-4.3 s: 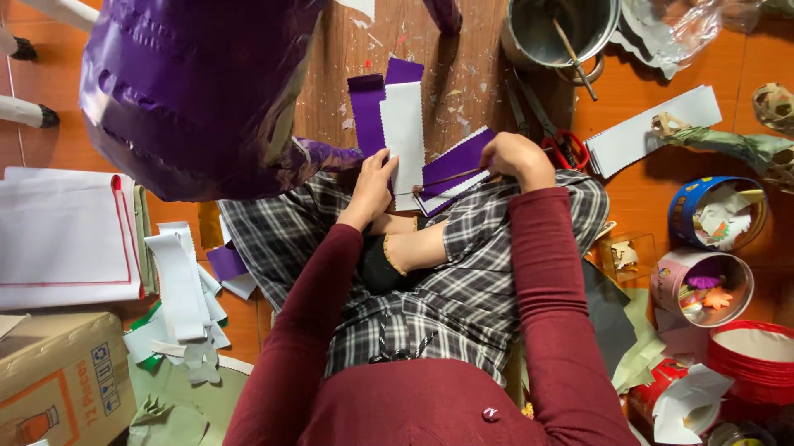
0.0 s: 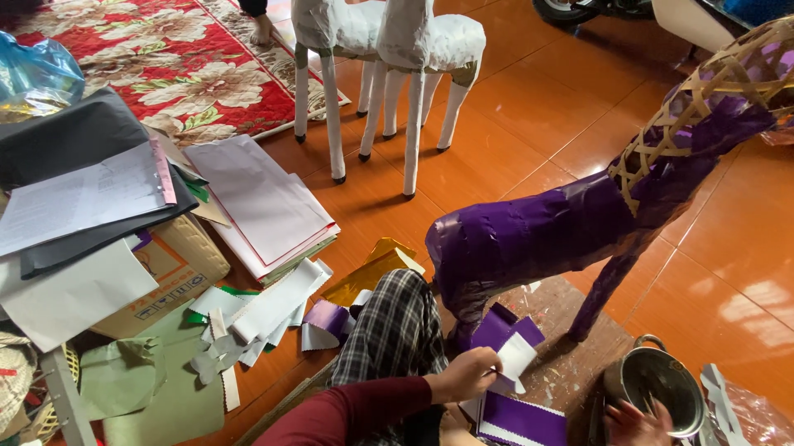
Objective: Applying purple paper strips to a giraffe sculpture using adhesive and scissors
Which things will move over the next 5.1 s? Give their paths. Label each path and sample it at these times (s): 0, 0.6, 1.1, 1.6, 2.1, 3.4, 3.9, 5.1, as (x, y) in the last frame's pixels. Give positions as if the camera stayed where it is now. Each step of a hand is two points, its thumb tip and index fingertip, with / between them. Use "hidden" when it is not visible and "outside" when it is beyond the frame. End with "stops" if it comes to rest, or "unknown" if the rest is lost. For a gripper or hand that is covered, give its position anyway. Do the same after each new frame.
purple paper strip with white back: (512, 359) (520, 371) (527, 375) (514, 391) (530, 333) (606, 199) (610, 202) (598, 206)
left hand: (493, 377)/(496, 375) (504, 370)/(513, 364) (500, 371)/(502, 366) (483, 365)/(488, 359) (485, 293)/(497, 286) (612, 163)/(623, 164) (607, 159)/(631, 153) (578, 190)/(575, 188)
right hand: (632, 393)/(630, 381) (535, 399)/(538, 373) (553, 390)/(546, 386) (556, 404)/(550, 392) (583, 351)/(579, 345) (621, 223)/(685, 211) (638, 215)/(705, 198) (639, 225)/(694, 205)

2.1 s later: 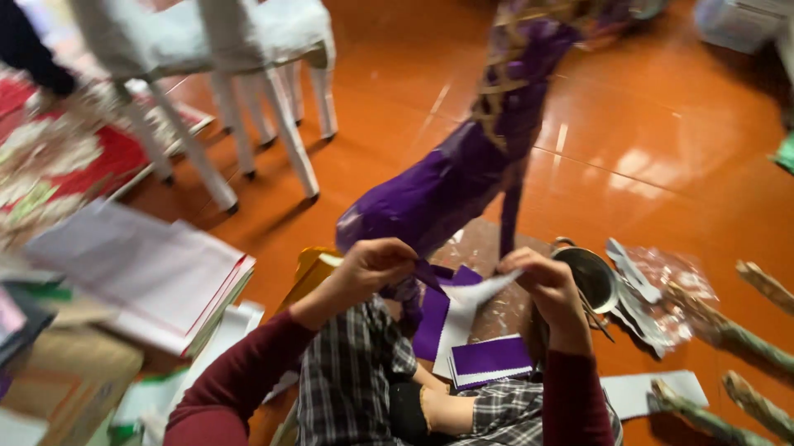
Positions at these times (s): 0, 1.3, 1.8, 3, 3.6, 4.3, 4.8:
purple paper strip with white back: (462, 287) (478, 125) (482, 128) (475, 136) (476, 138) (470, 126) (482, 133)
left hand: (409, 269)/(417, 257) (472, 92)/(482, 89) (465, 91)/(482, 77) (455, 128)/(451, 127) (453, 135)/(450, 130) (446, 88)/(454, 82) (477, 95)/(485, 87)
right hand: (513, 278)/(508, 274) (499, 147)/(546, 114) (510, 135)/(556, 97) (514, 143)/(551, 105) (515, 141)/(550, 106) (515, 143)/(548, 108) (510, 135)/(547, 100)

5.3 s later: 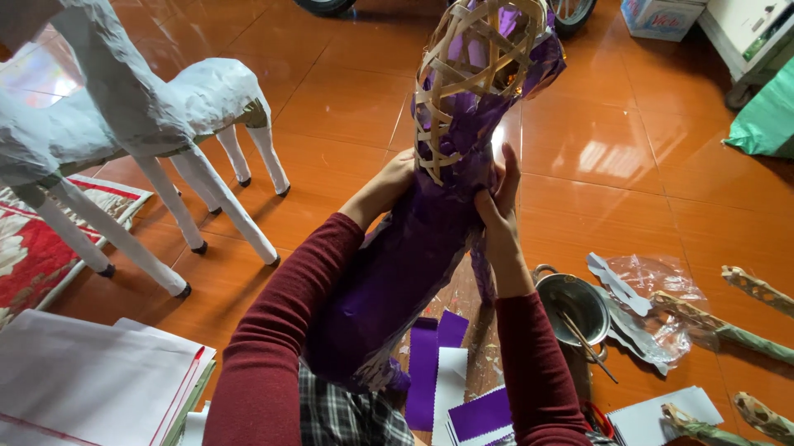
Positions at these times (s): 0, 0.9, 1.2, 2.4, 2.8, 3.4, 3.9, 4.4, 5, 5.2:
stack of zigzag-edged purple and white strips: (481, 419) (481, 419) (481, 419) (481, 419) (481, 419) (481, 419) (481, 419) (481, 419) (481, 419) (513, 375)
left hand: (440, 151)/(445, 132) (403, 132)/(432, 138) (410, 178)/(421, 142) (419, 209)/(414, 144) (305, 385)/(344, 399) (421, 427)/(426, 434) (421, 426)/(427, 433) (445, 403)/(448, 395) (444, 389)/(451, 374) (441, 388)/(452, 374)
right hand: (482, 189)/(509, 146) (468, 227)/(486, 191) (471, 210)/(528, 157) (465, 157)/(545, 135) unknown

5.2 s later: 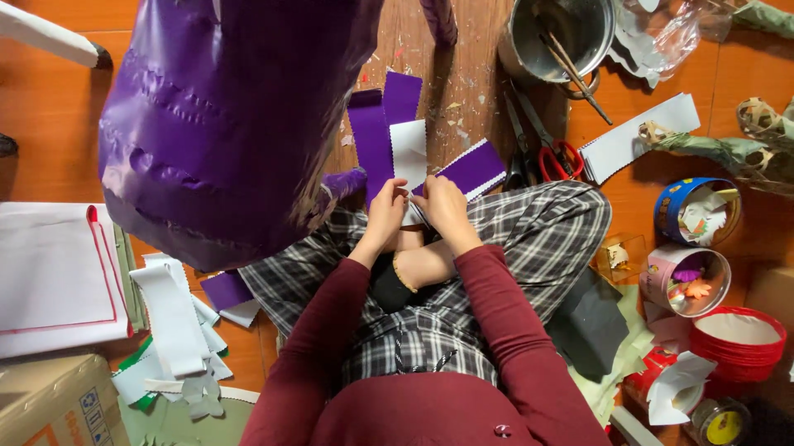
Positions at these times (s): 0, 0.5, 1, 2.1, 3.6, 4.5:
bunch of long purple and white strips: (377, 136) (377, 136) (377, 136) (393, 130) (404, 198) (387, 221)
left hand: (400, 200)/(408, 183) (408, 203)/(416, 185) (429, 203)/(431, 185) (401, 191)/(393, 173) (407, 212)/(413, 212) (404, 209)/(416, 219)
right hand: (417, 201)/(428, 194) (428, 201)/(439, 202) (520, 173)/(526, 156) (413, 143)/(406, 106) (393, 121)/(398, 113) (415, 231)/(410, 224)

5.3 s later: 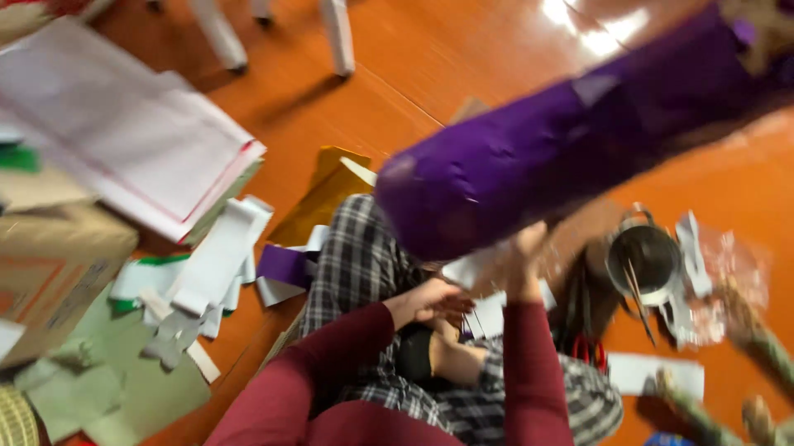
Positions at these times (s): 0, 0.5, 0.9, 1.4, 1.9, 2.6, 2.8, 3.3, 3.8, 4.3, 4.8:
wooden glue stick: (636, 295) (636, 295) (636, 295) (668, 303) (619, 291) (524, 298) (518, 281) (506, 323) (517, 338) (514, 273) (517, 280)
purple paper strip with white back: hidden hidden (536, 315) (530, 298) (504, 276) (500, 272) (495, 274) (501, 265) (505, 276) (494, 281) (502, 288)
bunch of long purple and white strips: (471, 268) (500, 235) stops
left hand: (468, 293)/(470, 295) (485, 315)/(488, 307) (508, 328)/(501, 305) (510, 310)/(514, 301) (487, 287)/(490, 281) (492, 286)/(488, 280) (487, 285)/(481, 281) (489, 279)/(481, 276) (491, 285)/(484, 282) (478, 296)/(473, 288) (477, 304)/(481, 298)
right hand: (543, 237)/(542, 230) (557, 281)/(561, 278) (622, 320)/(621, 304) (670, 329)/(663, 329) (609, 319)/(607, 308) (534, 330)/(537, 310) (530, 319)/(529, 298) (518, 367)/(517, 349) (526, 388)/(527, 365) (524, 322)/(524, 293) (529, 328)/(527, 302)

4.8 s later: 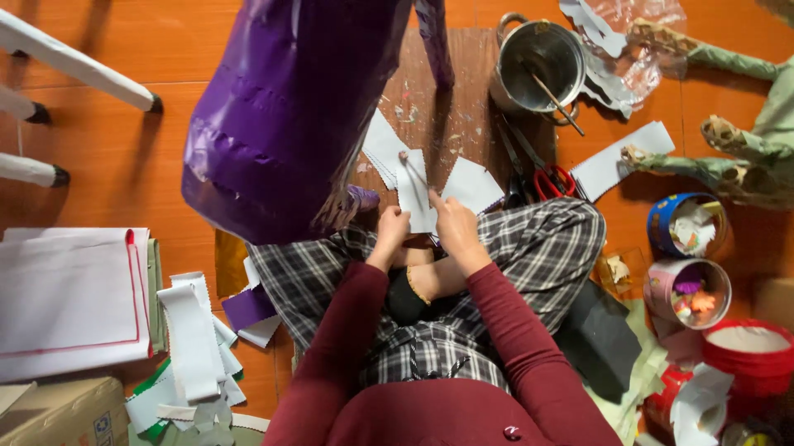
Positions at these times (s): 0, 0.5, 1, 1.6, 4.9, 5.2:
wooden glue stick: (417, 176) (523, 120) (523, 120) (523, 120) hidden hidden
purple paper strip with white back: (414, 191) (399, 201) (393, 200) (426, 188) (386, 292) (402, 258)
left hand: (406, 220)/(406, 213) (389, 232)/(403, 218) (390, 199)/(387, 199) (402, 196)/(407, 185) (378, 287)/(380, 279) (379, 289)/(378, 279)
right hand: (448, 210)/(432, 190) (475, 164)/(476, 149) (423, 193)/(417, 202) (379, 205)/(373, 203) unknown

